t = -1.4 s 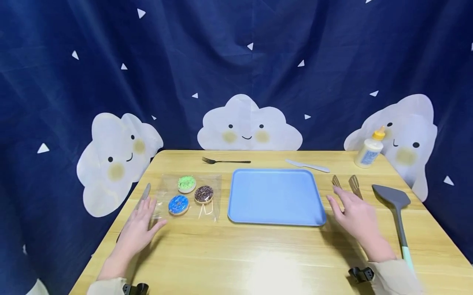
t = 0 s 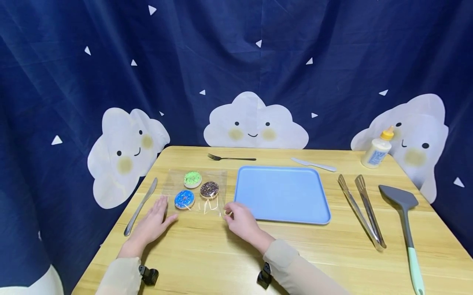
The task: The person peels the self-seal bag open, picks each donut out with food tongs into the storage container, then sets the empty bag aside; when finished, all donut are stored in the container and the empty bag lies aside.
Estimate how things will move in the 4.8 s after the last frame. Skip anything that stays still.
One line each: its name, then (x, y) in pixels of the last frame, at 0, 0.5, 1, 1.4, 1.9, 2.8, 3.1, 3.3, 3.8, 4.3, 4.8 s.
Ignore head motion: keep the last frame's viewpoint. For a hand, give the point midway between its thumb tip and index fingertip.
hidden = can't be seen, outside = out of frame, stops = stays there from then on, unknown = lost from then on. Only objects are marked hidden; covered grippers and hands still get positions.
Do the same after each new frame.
right hand: (222, 215) (221, 218) (223, 215) (222, 210) (221, 207) (221, 202) (217, 198) (219, 197) (225, 198) (236, 197) (225, 192)

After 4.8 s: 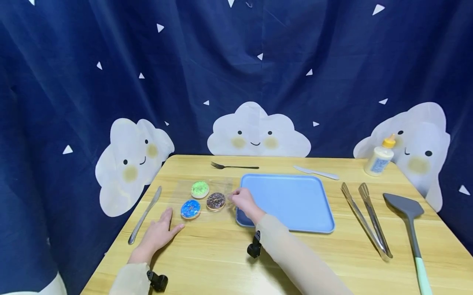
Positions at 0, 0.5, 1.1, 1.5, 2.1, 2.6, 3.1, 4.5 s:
right hand: (228, 199) (228, 199) (235, 197) (232, 192) (228, 193) (231, 191) (237, 192) (235, 187)

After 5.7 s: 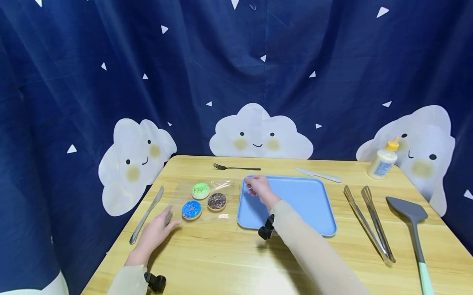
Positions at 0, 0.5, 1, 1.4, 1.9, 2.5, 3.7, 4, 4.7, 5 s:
metal food tongs: (370, 223) (370, 223) (370, 223) (370, 223) (370, 223) (370, 223) (368, 219) (367, 219) (358, 203) (338, 200)
left hand: (173, 213) (185, 206) (203, 204) (215, 208) (215, 208) (205, 200) stops
right hand: (244, 181) (254, 180) (282, 185) (327, 194) (391, 215) (405, 227) (371, 219) (370, 222) (367, 213) (348, 210)

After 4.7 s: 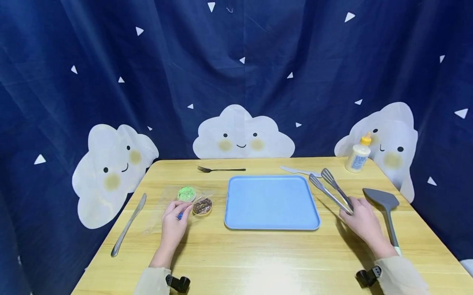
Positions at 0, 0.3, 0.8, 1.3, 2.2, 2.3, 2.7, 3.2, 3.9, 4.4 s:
chocolate sprinkled donut: (202, 206) (202, 206) (202, 206) (202, 206) (202, 206) (202, 206) (202, 206) (196, 207) (208, 202) (239, 192)
metal food tongs: (337, 196) (319, 194) (281, 199) (251, 203) (232, 208) (231, 208) (227, 210) (226, 210) (240, 206) (273, 201)
right hand: (346, 205) (329, 203) (293, 207) (262, 209) (242, 212) (240, 212) (239, 213) (237, 213) (252, 210) (284, 208)

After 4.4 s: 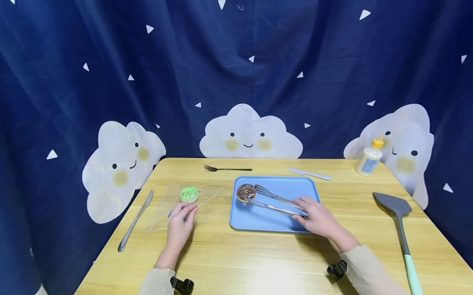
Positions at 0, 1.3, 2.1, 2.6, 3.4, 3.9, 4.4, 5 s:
chocolate sprinkled donut: (246, 193) (303, 194) stops
metal food tongs: (281, 204) (342, 212) (305, 203) (270, 202) (231, 206) (219, 202) (215, 200) (215, 200)
right hand: (291, 210) (354, 222) (316, 209) (280, 207) (238, 209) (226, 205) stops

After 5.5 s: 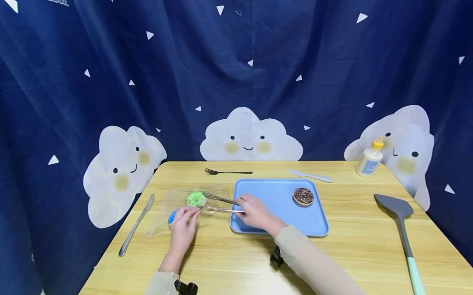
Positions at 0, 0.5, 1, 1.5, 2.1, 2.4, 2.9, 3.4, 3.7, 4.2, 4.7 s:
green frosted donut: (197, 200) (217, 197) (244, 198) (275, 194) stops
metal food tongs: (227, 206) (248, 206) (279, 209) (309, 210) (309, 212) (309, 208) (276, 211) (247, 211) (237, 212) (223, 214) (214, 215)
left hand: (197, 213) (196, 213) (197, 212) (197, 213) (197, 212) (197, 213) (196, 215) (194, 217) (194, 217) (194, 221) (193, 223)
right hand: (234, 209) (258, 210) (289, 214) (321, 218) (321, 219) (321, 216) (285, 216) (256, 215) (245, 214) (231, 216) (222, 217)

